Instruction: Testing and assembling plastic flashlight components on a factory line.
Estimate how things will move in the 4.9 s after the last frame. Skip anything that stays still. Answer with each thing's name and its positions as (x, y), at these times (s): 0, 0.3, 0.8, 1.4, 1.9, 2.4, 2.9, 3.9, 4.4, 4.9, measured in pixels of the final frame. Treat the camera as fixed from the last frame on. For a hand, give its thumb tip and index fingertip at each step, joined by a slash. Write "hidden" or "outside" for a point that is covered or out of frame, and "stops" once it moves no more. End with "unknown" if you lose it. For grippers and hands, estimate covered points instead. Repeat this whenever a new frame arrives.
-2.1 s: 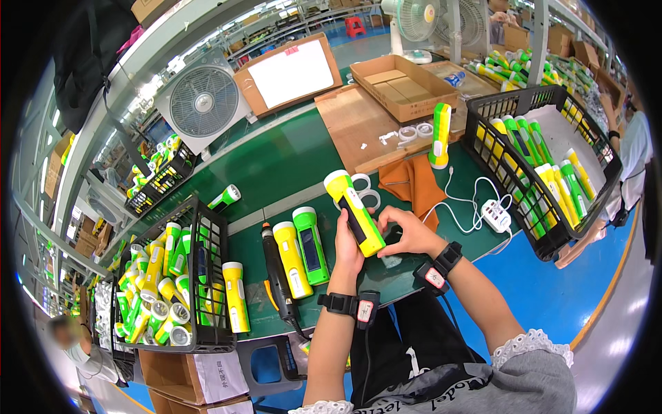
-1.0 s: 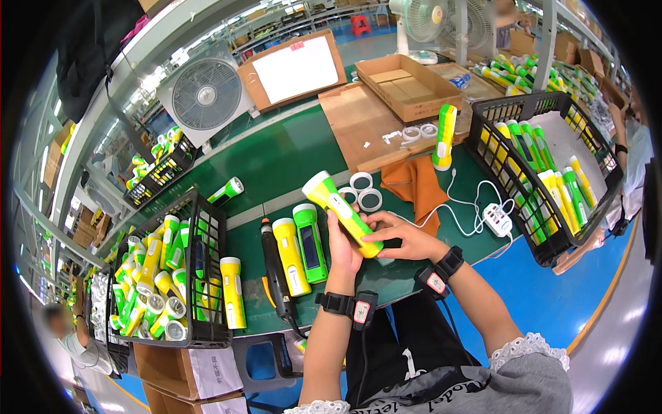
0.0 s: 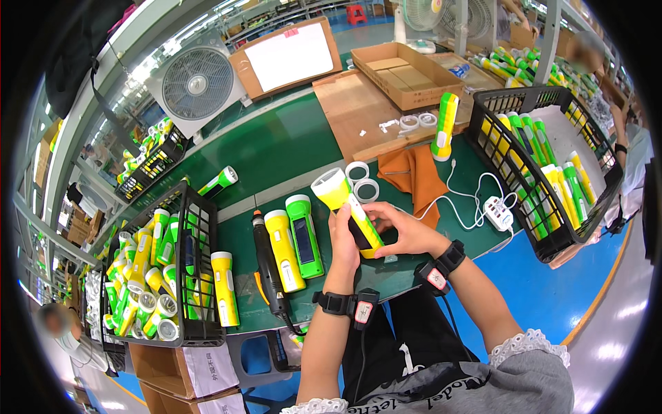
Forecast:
yellow and green flashlight: (349, 212) (349, 212) (471, 293) (524, 137) hidden hidden hidden (514, 131) stops
yellow and green flashlight: (217, 182) (217, 182) (217, 182) (217, 182) (217, 182) (228, 177) (266, 181) (370, 227) (375, 233) (384, 321)
left hand: (347, 206)/(351, 198) (343, 203)/(347, 198) (326, 207)/(346, 189) (342, 204)/(364, 205) (390, 207)/(393, 214) (420, 234)/(418, 230) (344, 202)/(366, 199) (366, 199)/(362, 200) (375, 204)/(377, 202) (404, 310)/(406, 297)
right hand: (377, 257)/(364, 205) (378, 253)/(365, 205) (407, 256)/(408, 215) (526, 148)/(530, 150) (503, 105)/(497, 82) (253, 183)/(243, 158) (347, 168)/(337, 129) (383, 245)/(380, 236) (388, 201)/(391, 183) (365, 302)/(367, 276)

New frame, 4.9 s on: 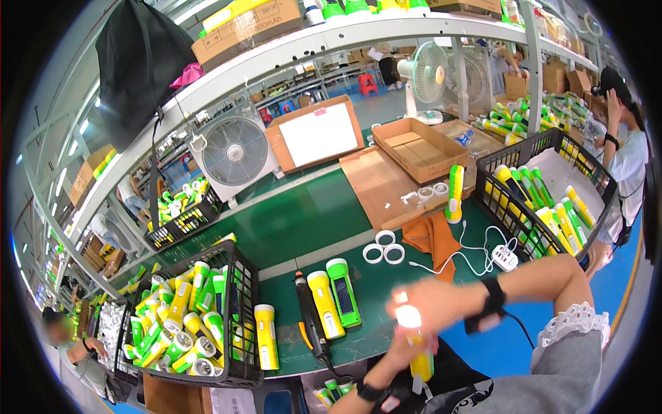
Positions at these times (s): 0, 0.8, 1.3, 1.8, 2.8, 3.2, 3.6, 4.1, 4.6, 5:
yellow and green flashlight: (417, 344) (444, 378) (439, 376) (434, 388) (415, 360) (398, 282) (397, 279) (419, 393) (415, 350) (399, 296)
left hand: (431, 343)/(432, 334) (454, 369)/(456, 362) (436, 403)/(435, 379) (442, 388)/(438, 375) (423, 335)/(426, 330) (394, 257)/(396, 257) (394, 256)/(395, 255) (437, 400)/(442, 382) (429, 326)/(426, 322) (392, 270)/(395, 271)
right hand: (399, 336)/(400, 317) (435, 365)/(433, 349) (436, 365)/(435, 357) (423, 390)/(432, 373) (421, 329)/(413, 303) (403, 313)/(403, 281) (406, 305)/(404, 277) (438, 394)/(425, 375) (412, 314)/(404, 299) (399, 308)/(406, 279)

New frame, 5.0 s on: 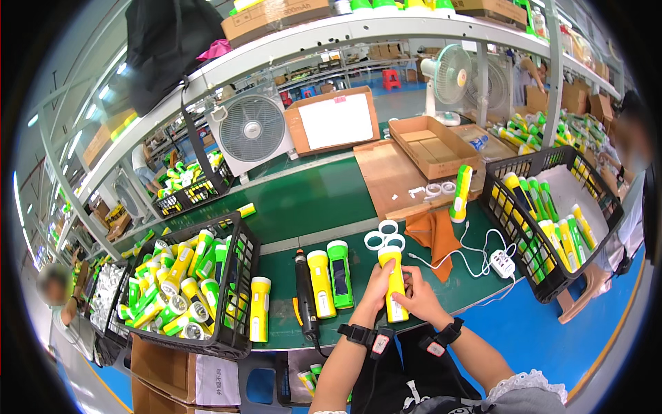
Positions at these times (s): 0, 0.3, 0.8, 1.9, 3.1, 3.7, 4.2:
yellow and green flashlight: (394, 284) (393, 281) (395, 283) (395, 283) (395, 283) (412, 268) (414, 258)
left hand: (391, 259)/(395, 261) (391, 256)/(394, 261) (394, 264)/(395, 257) (392, 260)/(395, 257) (395, 262)/(396, 258) (418, 254)/(414, 242) (411, 239)/(411, 239)
right hand: (393, 296)/(404, 270) (396, 294)/(404, 266) (396, 296)/(403, 264) (395, 293)/(404, 264) (396, 293)/(404, 263) (417, 274)/(420, 248) (416, 262)/(416, 241)

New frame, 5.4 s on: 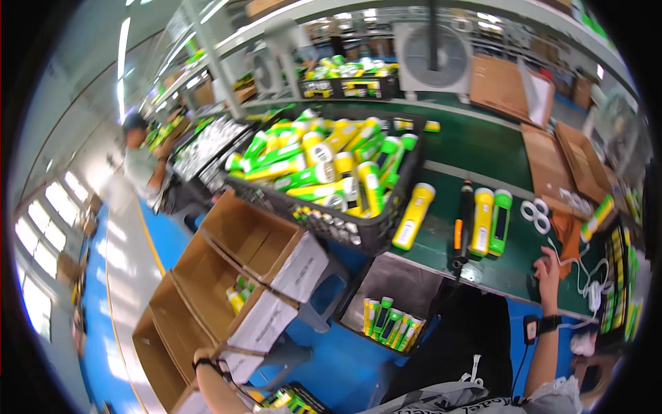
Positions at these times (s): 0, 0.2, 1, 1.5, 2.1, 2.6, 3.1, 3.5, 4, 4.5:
yellow and green flashlight: (424, 126) (424, 126) (417, 127) (433, 126) (550, 250) (530, 246) (537, 242) (533, 229) (536, 238) (536, 240)
left hand: (221, 348)/(213, 358) (202, 335)/(199, 333) (423, 126)/(429, 115) (434, 131)/(442, 122) (548, 236)/(544, 218) (532, 229)/(529, 233) (536, 224)/(534, 231) (533, 210)/(535, 207) (542, 224)/(542, 222) (533, 221)/(536, 219)
right hand: (538, 261)/(540, 249) (536, 264)/(536, 255) (526, 282)/(527, 275) (527, 274)/(527, 267) (541, 261)/(543, 244) (531, 266)/(535, 252) (547, 273)/(532, 272) (526, 278)/(544, 238) (541, 253)/(545, 243) (551, 235)/(551, 230)

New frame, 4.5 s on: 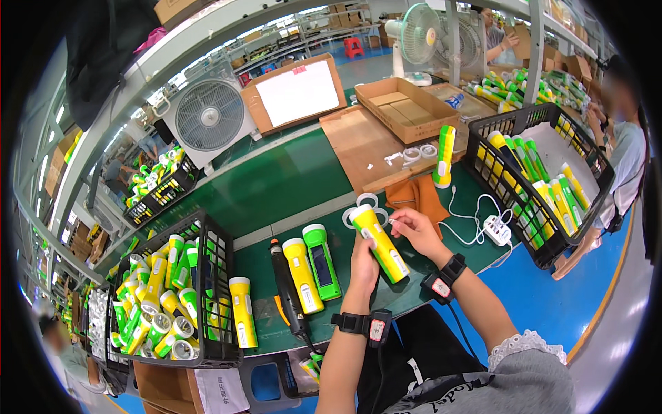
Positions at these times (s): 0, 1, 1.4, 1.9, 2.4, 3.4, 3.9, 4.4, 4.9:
yellow and green flashlight: (380, 243) (389, 243) (358, 236) (352, 239) (368, 225) (364, 239) (362, 239) (451, 250) (544, 130)
left hand: (362, 231)/(368, 220) (404, 254)/(376, 216) (367, 236)/(355, 222) (338, 241)/(360, 233) (361, 228)/(361, 211) (362, 244)/(371, 219) (360, 243)/(370, 219) (378, 258)/(389, 216) (354, 230)/(370, 228)
right hand: (394, 224)/(391, 219) (400, 226)/(402, 229) (425, 204)/(425, 207) (413, 217)/(411, 206) (386, 260)/(396, 241) (376, 286)/(380, 265) (376, 288)/(381, 263) (405, 260)/(416, 239) (537, 150)/(541, 146)

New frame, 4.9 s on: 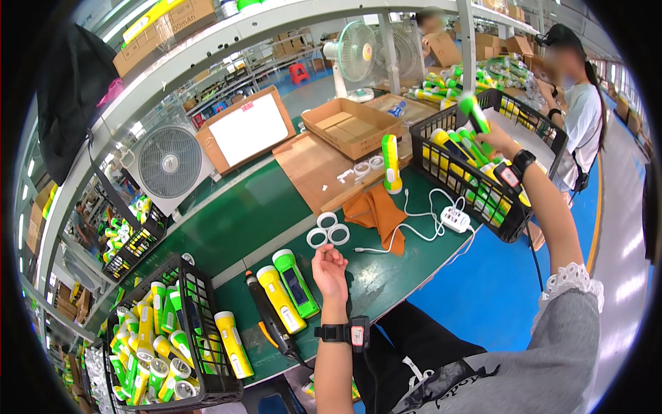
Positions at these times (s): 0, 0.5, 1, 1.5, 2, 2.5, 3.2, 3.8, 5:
yellow and green flashlight: (477, 117) (478, 138) hidden hidden hidden (463, 149) stops
yellow and green flashlight: hidden hidden hidden hidden (197, 243) (333, 233) (347, 262) (345, 262) (334, 264)
left hand: (315, 252)/(330, 247) (326, 247)/(336, 242) (322, 304)/(322, 305) (201, 259)/(197, 258) (208, 240)/(205, 224) (321, 220)/(310, 212) (339, 245)/(348, 245) (336, 245)/(345, 245) (320, 249)/(325, 245)
right hand: (476, 138)/(481, 132) (485, 158)/(474, 139) (383, 261)/(370, 256) (368, 270)/(361, 266) (371, 270)/(364, 263) (348, 263)/(348, 231) (358, 293)/(354, 272) (369, 290)/(366, 289) (378, 314)/(354, 263)

